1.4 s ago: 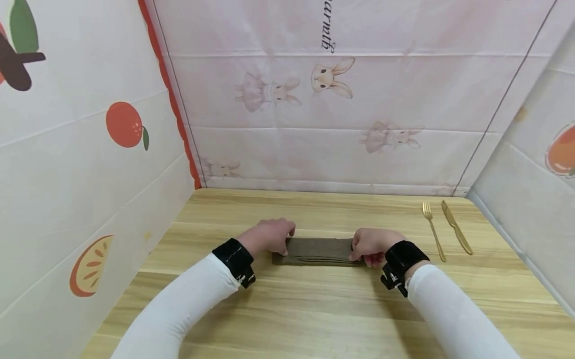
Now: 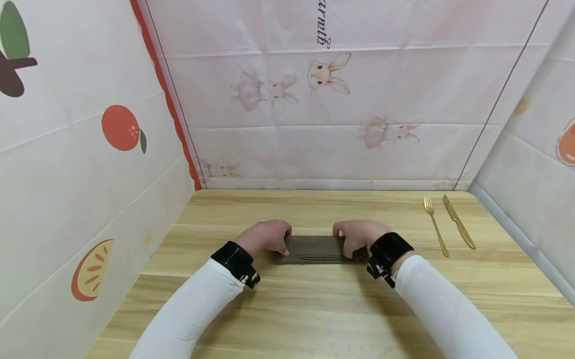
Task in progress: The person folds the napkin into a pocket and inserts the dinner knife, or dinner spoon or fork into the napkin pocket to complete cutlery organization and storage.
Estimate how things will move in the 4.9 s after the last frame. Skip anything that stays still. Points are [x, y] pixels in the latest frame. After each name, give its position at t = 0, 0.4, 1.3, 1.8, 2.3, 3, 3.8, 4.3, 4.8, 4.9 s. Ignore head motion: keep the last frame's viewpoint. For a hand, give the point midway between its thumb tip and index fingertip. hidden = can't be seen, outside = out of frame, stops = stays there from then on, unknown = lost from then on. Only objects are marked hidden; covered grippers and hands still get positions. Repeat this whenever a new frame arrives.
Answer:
brown cloth napkin: [318, 249] [318, 249] [316, 231] [316, 236] [317, 242] stops
left hand: [284, 247] [283, 248] [282, 232] [284, 234] [283, 245] [292, 249] [298, 268] [310, 280] [317, 284] [320, 284]
right hand: [338, 246] [338, 247] [347, 225] [342, 234] [341, 250] [320, 261] [324, 247] [318, 242] [304, 235] [304, 235]

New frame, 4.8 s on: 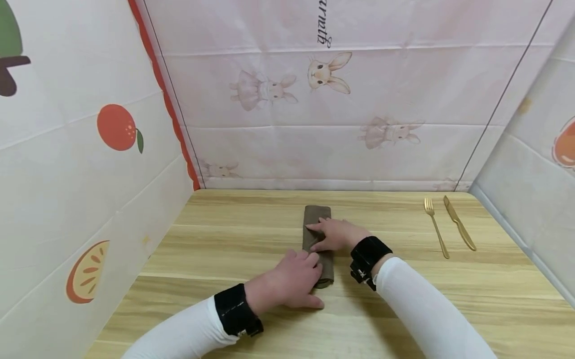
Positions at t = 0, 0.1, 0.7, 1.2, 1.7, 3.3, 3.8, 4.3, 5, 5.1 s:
gold fork: [436, 225] [436, 225] [436, 225] [436, 225] [436, 225] hidden hidden [433, 220] [364, 192] [352, 194]
left hand: [317, 286] [319, 286] [331, 285] stops

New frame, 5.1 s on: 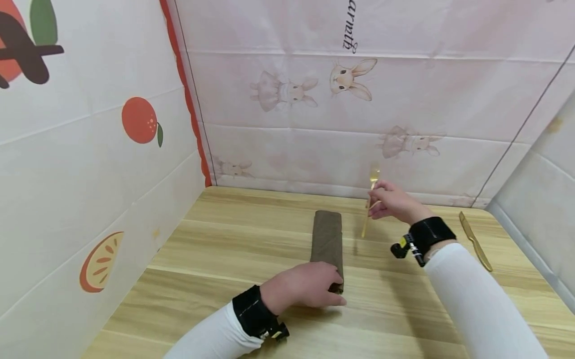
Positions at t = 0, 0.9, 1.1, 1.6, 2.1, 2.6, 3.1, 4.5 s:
gold fork: [369, 203] [323, 213] [321, 214] [321, 225] [321, 230] [322, 237] [319, 239] [324, 244]
left hand: [339, 296] [333, 286] [334, 287] [334, 286] [334, 286] [333, 286] [333, 285] [334, 291]
right hand: [366, 193] [320, 201] [317, 207] [317, 221] [316, 228] [317, 236] [317, 238] [325, 243]

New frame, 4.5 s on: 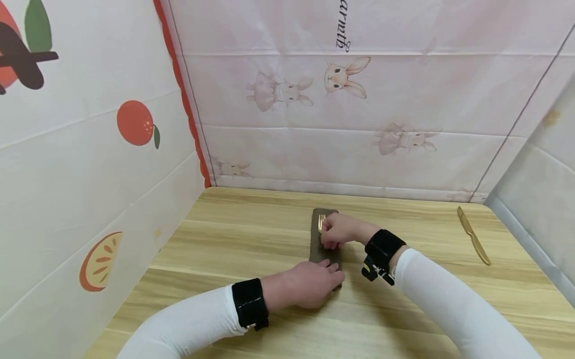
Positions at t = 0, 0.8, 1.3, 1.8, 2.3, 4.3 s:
right hand: [323, 240] [328, 250] [332, 255] [365, 239] [464, 236] unknown

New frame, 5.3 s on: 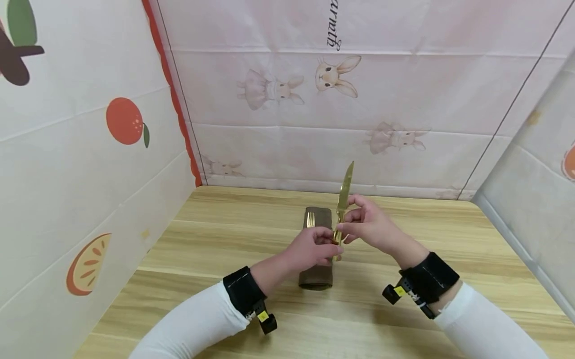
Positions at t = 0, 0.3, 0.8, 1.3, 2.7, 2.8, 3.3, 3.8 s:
gold dinner knife: [342, 209] [338, 213] [337, 217] [337, 218] [334, 224] [336, 222] [338, 207] [332, 181]
left hand: [337, 245] [337, 247] [335, 245] [334, 243] [333, 247] [334, 252] [325, 276] [324, 278]
right hand: [335, 218] [333, 221] [333, 222] [336, 202] [331, 197] [332, 196] [335, 181] [331, 158]

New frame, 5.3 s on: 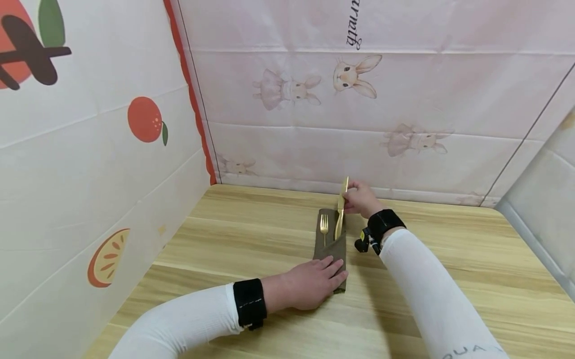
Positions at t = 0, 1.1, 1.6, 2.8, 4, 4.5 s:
gold dinner knife: [341, 209] [340, 230] [340, 234] [339, 239] [338, 247] [338, 246]
left hand: [336, 283] [335, 280] [335, 279] [339, 280] [340, 282] [341, 296]
right hand: [339, 192] [333, 218] [334, 225] [335, 229] [333, 240] [333, 258]

